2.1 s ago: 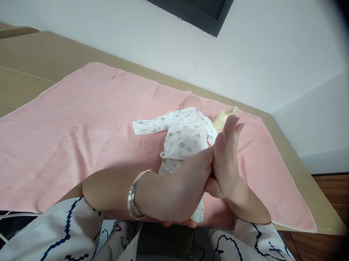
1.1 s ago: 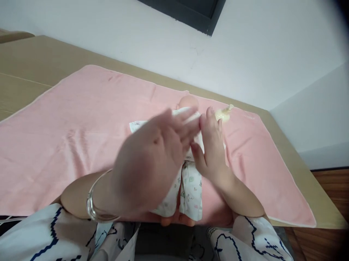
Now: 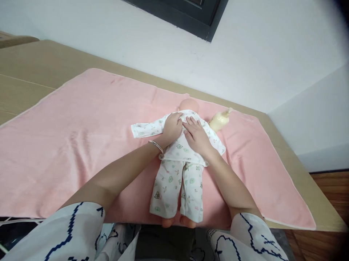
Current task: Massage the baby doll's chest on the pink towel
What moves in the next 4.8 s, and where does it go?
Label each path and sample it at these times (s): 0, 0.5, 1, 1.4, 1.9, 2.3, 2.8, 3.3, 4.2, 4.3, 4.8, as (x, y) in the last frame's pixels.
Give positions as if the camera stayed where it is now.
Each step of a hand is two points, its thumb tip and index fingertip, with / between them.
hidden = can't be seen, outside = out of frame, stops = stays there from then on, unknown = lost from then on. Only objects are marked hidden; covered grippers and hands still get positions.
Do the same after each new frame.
left hand: (179, 119)/(185, 114) (179, 120)/(183, 113) (179, 120)/(184, 115) (183, 122)/(186, 118) (183, 120)/(183, 116) (188, 124)/(187, 121) (188, 128)/(189, 124) (186, 123)/(182, 117) (187, 123)/(189, 116) stops
right hand: (186, 131)/(181, 122) (184, 134)/(182, 124) (185, 134)/(183, 123) (192, 125)/(196, 116) (187, 132)/(189, 122) (192, 125)/(192, 117) (195, 123)/(191, 118) (191, 128)/(187, 124) (193, 125)/(194, 117) stops

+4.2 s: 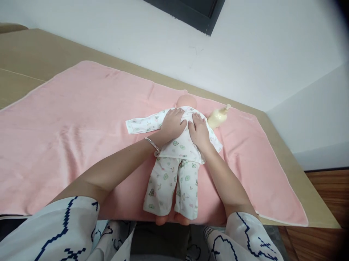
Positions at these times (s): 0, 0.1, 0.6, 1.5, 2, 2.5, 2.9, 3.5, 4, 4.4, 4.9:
left hand: (184, 119)/(186, 113) (183, 119)/(186, 113) (183, 119)/(185, 113) (185, 122)/(182, 113) (180, 118)/(181, 120) (185, 125)/(185, 122) (186, 125)/(185, 115) (181, 117)/(182, 112) (184, 120)/(184, 118) (183, 120)/(184, 121) (185, 122)/(183, 124)
right hand: (190, 121)/(191, 113) (189, 121)/(190, 113) (189, 121)/(190, 114) (188, 129)/(185, 120) (185, 129)/(182, 121) (190, 122)/(188, 117) (190, 121)/(191, 114) (189, 126)/(185, 119) (190, 122)/(189, 114) (188, 124)/(190, 116) (191, 119)/(192, 113)

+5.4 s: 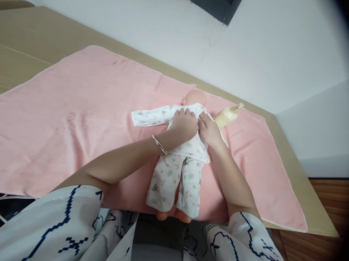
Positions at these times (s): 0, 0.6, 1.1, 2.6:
left hand: (193, 121)/(191, 116) (191, 114)/(192, 111) (190, 112)/(194, 108) (225, 138)/(228, 139)
right hand: (199, 119)/(194, 115) (197, 121)/(194, 113) (199, 119)/(199, 105) (265, 116)/(280, 91)

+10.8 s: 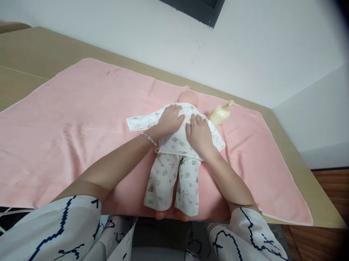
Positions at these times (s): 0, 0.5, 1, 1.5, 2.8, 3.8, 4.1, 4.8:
left hand: (182, 115)/(183, 110) (185, 122)/(187, 117) (185, 121)/(186, 120) (181, 116)/(181, 117) (182, 117)/(183, 115) (185, 120)/(184, 119) (182, 116)/(181, 113) (182, 114)/(183, 114)
right hand: (186, 123)/(190, 114) (192, 116)/(194, 110) (192, 119)/(187, 115) (186, 126)/(184, 118) (186, 124)/(192, 112) (192, 119)/(190, 113) (186, 126)/(187, 121) (182, 126)/(187, 117)

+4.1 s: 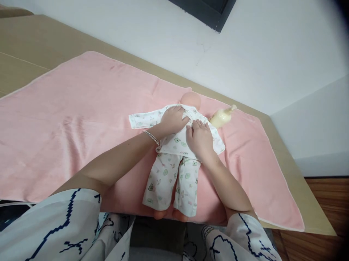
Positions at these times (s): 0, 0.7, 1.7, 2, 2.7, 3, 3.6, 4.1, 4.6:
left hand: (186, 116)/(185, 113) (186, 115)/(186, 115) (186, 116)/(187, 114) (186, 116)/(188, 114) (187, 117)/(187, 113) (189, 121)/(190, 121) (188, 121)/(185, 118) (184, 115)/(183, 113) (186, 119)/(185, 117)
right hand: (189, 126)/(190, 122) (186, 127)/(190, 118) (193, 122)/(194, 115) (192, 120)/(195, 113) (192, 120)/(196, 112) (193, 120)/(195, 112) (192, 120)/(195, 114) (189, 124)/(192, 119) (191, 121)/(194, 115)

